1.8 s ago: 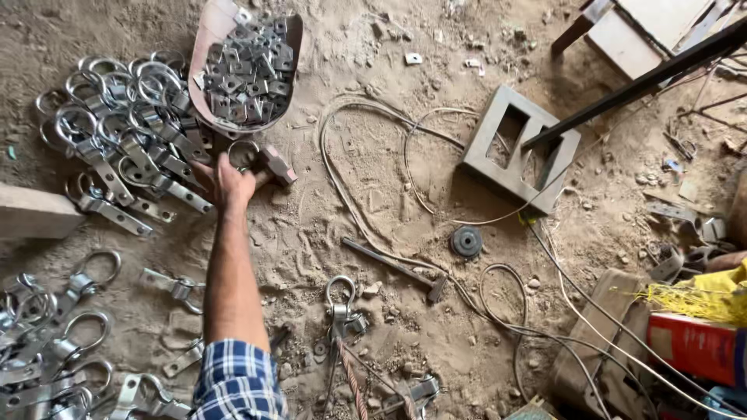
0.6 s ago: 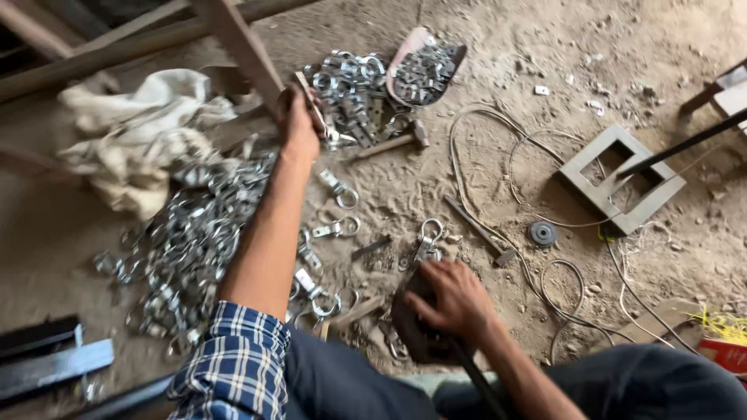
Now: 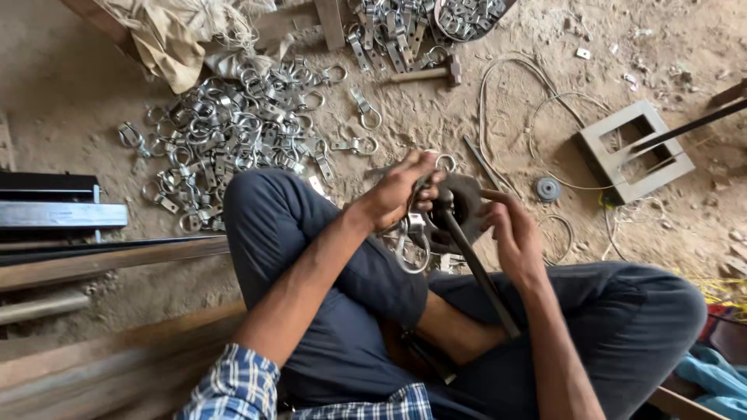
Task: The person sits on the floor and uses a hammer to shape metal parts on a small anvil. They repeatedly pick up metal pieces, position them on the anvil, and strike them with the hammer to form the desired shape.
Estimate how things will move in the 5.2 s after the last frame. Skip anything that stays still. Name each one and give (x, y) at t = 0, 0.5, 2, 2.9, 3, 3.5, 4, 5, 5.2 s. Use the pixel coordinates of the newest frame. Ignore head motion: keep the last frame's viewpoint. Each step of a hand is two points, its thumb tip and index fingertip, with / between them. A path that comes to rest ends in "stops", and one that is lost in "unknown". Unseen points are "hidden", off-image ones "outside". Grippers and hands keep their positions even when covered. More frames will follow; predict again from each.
metal strap bracket with ring: (414, 228) (422, 228) (450, 211) (418, 185) (417, 190) (398, 183) (405, 184) (412, 184) (406, 185)
left hand: (427, 155)/(430, 167) (433, 165)/(440, 175) (452, 205)/(454, 177) (425, 172)/(409, 154) (422, 162)/(414, 154) (395, 157)/(409, 167) (401, 158)/(412, 164) (418, 180)/(417, 164) (411, 170)/(421, 151)
right hand: (494, 207)/(482, 196) (448, 229)/(442, 223) (505, 201)/(494, 192) (531, 193)/(511, 181) (482, 218)/(492, 191) (458, 249)/(465, 217) (456, 253)/(464, 217) (458, 251)/(465, 219) (502, 205)/(520, 183)

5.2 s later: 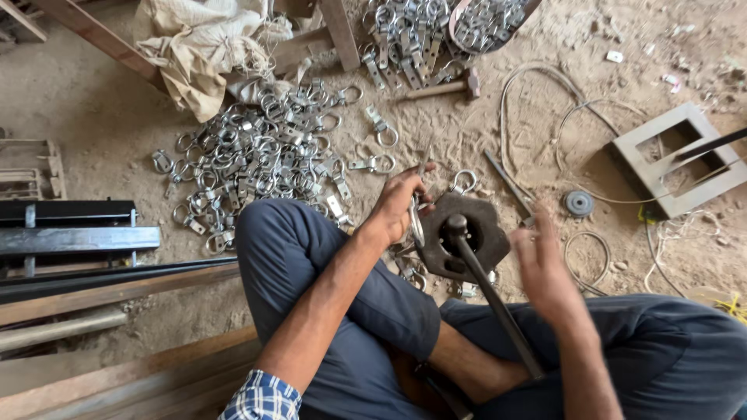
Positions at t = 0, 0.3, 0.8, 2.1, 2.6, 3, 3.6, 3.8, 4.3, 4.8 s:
metal strap bracket with ring: (418, 203) (417, 195) (415, 194) (422, 202) (426, 205) (425, 208) (423, 210) (417, 185) (420, 209) (425, 210)
ball-peen hammer with dark handle: (491, 294) (491, 294) (491, 294) (491, 294) (485, 301) (495, 255) (509, 241) (479, 227) (479, 261) (483, 269)
left hand: (423, 188)/(434, 167) (421, 183)/(437, 167) (430, 199)/(423, 183) (412, 199)/(423, 195) (414, 200)/(421, 198) (415, 205)/(418, 207) (415, 205)/(414, 209) (418, 182)/(417, 188) (410, 207)/(412, 210) (415, 213)/(418, 212)
right hand: (520, 232)/(543, 205) (584, 214)/(572, 195) (533, 232)/(523, 206) (516, 232)/(501, 220) (468, 291)/(477, 248) (488, 263)/(499, 224) (500, 250)/(519, 209) (474, 238)/(477, 195) (476, 273)/(476, 228) (479, 278)/(483, 235)

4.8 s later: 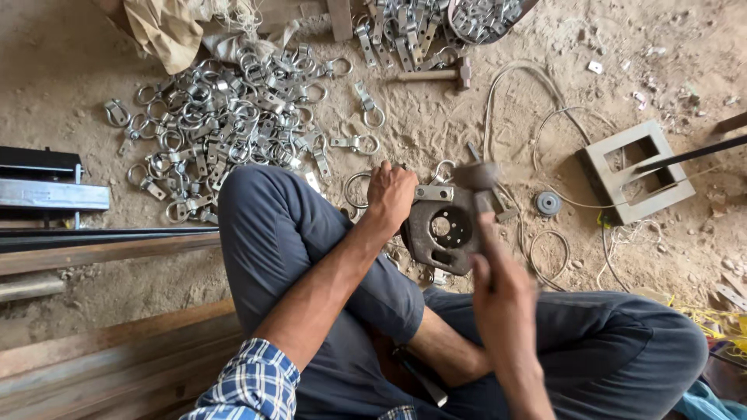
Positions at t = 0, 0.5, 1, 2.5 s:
metal strap bracket with ring: (409, 191) (421, 168) (404, 167) (409, 160)
ball-peen hammer with dark handle: (487, 245) (488, 265) (469, 272) (469, 280)
left hand: (398, 193)/(401, 192) (421, 179)/(422, 171) (412, 171)/(415, 161) (416, 148)/(418, 143)
right hand: (476, 255)/(486, 213) (480, 265)/(492, 231) (456, 272)/(461, 238) (487, 254)/(491, 229)

